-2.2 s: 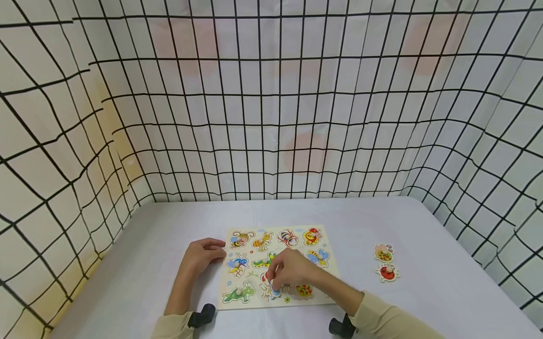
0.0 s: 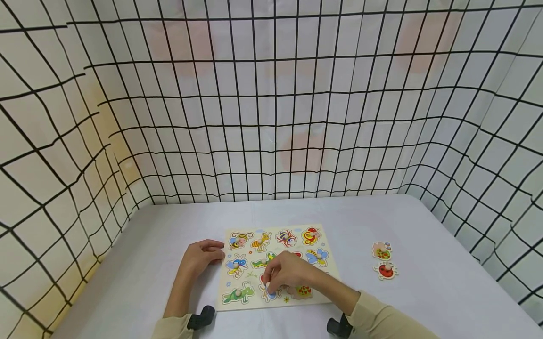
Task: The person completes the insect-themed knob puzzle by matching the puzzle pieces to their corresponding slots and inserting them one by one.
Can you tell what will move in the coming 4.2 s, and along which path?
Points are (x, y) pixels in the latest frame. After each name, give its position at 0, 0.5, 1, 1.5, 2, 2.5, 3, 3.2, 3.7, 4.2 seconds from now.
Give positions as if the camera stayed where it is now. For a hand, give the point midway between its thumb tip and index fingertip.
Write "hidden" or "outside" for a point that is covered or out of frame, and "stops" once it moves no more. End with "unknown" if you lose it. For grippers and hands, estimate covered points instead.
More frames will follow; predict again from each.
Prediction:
right hand: (271, 287) (271, 285) (278, 275) (293, 261) (313, 253) (338, 245) (360, 242) (367, 241) (379, 241) (384, 245)

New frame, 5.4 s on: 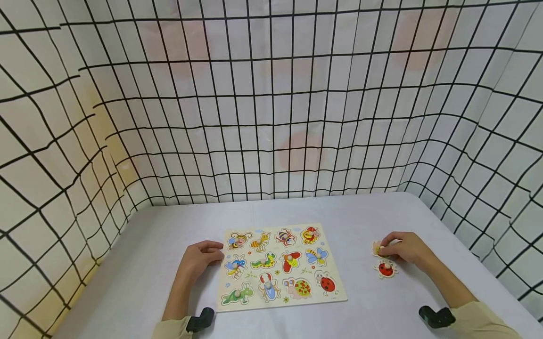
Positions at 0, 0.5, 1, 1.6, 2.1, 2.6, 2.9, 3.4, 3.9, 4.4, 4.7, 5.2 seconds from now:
pink and yellow snail puzzle piece: (382, 249) (381, 248) (373, 247) (363, 247) (355, 250) (341, 253) (334, 257) (324, 265) (313, 274) (303, 283) (300, 288) (299, 289)
right hand: (384, 249) (384, 248) (377, 246) (366, 246) (356, 248) (343, 252) (336, 255) (326, 263) (317, 272) (308, 281) (304, 285) (302, 287)

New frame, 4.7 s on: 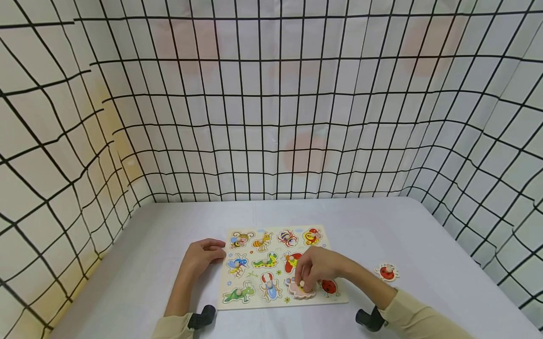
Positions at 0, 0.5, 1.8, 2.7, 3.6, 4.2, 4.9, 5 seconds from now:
right hand: (305, 286) (304, 288) (303, 288) (306, 284) (331, 267) (358, 262) (383, 263) (385, 264)

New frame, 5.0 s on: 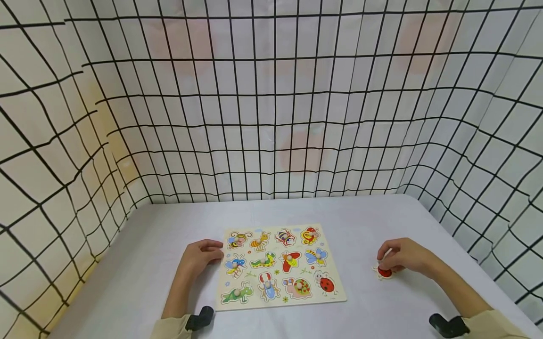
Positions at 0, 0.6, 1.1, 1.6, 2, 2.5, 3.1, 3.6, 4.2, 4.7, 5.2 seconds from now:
red ladybug puzzle piece: (384, 271) (384, 271) (384, 270) (382, 269) (378, 267) (361, 268) (341, 275) (331, 280) (327, 283) stops
right hand: (382, 262) (388, 267) (387, 267) (385, 265) (377, 263) (360, 263) (340, 271) (330, 277) (327, 280) stops

